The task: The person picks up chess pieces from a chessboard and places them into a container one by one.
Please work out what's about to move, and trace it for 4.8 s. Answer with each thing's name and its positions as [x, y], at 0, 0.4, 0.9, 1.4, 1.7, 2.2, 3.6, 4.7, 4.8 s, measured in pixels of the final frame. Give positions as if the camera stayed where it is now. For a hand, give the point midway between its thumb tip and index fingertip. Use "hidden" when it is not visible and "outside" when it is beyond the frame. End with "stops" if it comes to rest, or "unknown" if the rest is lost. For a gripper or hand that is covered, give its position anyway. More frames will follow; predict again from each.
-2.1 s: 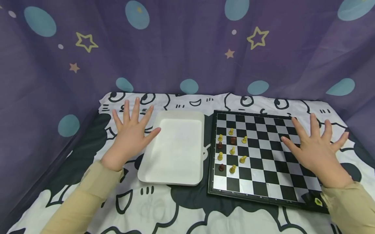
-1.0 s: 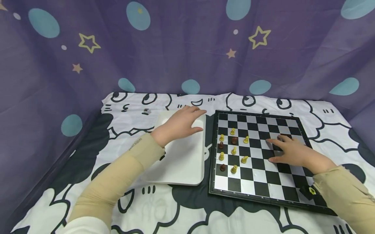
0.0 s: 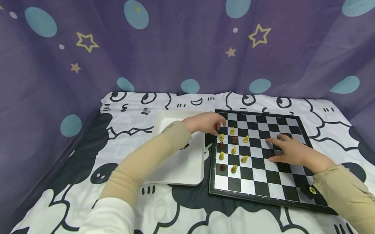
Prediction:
yellow chess pawn: [221, 137] [221, 137] [222, 138] [223, 138] [223, 137] [224, 132] [203, 123] [194, 127] [194, 128]
left hand: [217, 131] [218, 135] [219, 137] [219, 138] [218, 138] [220, 133] [200, 124] [191, 127] [191, 128]

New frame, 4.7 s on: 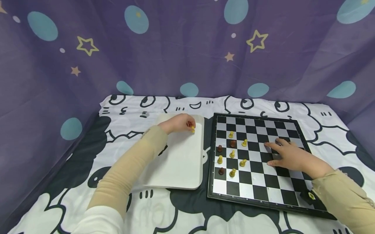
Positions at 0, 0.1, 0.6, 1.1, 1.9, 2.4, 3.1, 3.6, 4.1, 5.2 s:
left hand: [189, 130] [190, 131] [191, 132] [191, 132] [187, 129] [188, 132] [191, 134] [199, 137] [207, 139] [219, 144]

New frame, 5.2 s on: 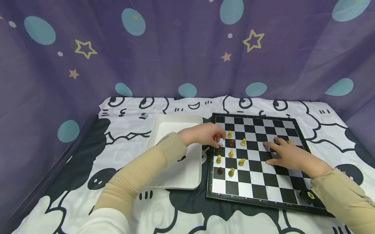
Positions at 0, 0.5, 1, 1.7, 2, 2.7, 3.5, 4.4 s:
dark brown chess pawn: [218, 149] [218, 149] [218, 148] [218, 148] [219, 148] [220, 144] [210, 138] [196, 137]
left hand: [218, 144] [216, 147] [215, 148] [215, 148] [215, 148] [216, 144] [205, 139] [191, 137]

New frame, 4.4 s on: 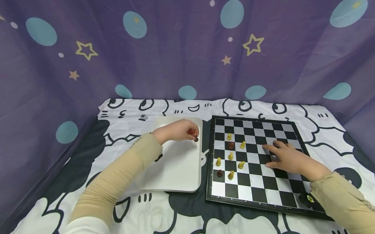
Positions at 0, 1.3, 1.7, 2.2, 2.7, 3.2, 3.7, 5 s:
left hand: [191, 138] [189, 143] [189, 143] [189, 142] [189, 140] [192, 141] [197, 142] [210, 151]

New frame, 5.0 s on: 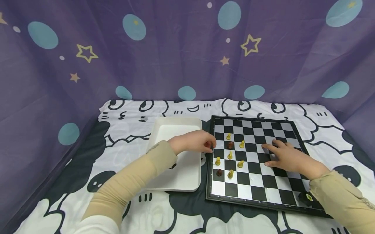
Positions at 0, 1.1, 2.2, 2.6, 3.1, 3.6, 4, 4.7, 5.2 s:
yellow chess pawn: [218, 161] [218, 161] [219, 161] [218, 161] [220, 160] [217, 158] [212, 153] [203, 151] [197, 149]
left hand: [209, 151] [215, 159] [215, 164] [215, 164] [216, 162] [214, 160] [209, 155] [199, 152] [193, 151]

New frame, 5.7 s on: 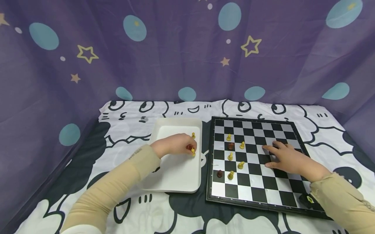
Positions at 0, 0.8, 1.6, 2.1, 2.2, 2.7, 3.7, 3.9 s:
left hand: [189, 154] [189, 157] [189, 156] [189, 149] [190, 147] [197, 146] [215, 164] [216, 167]

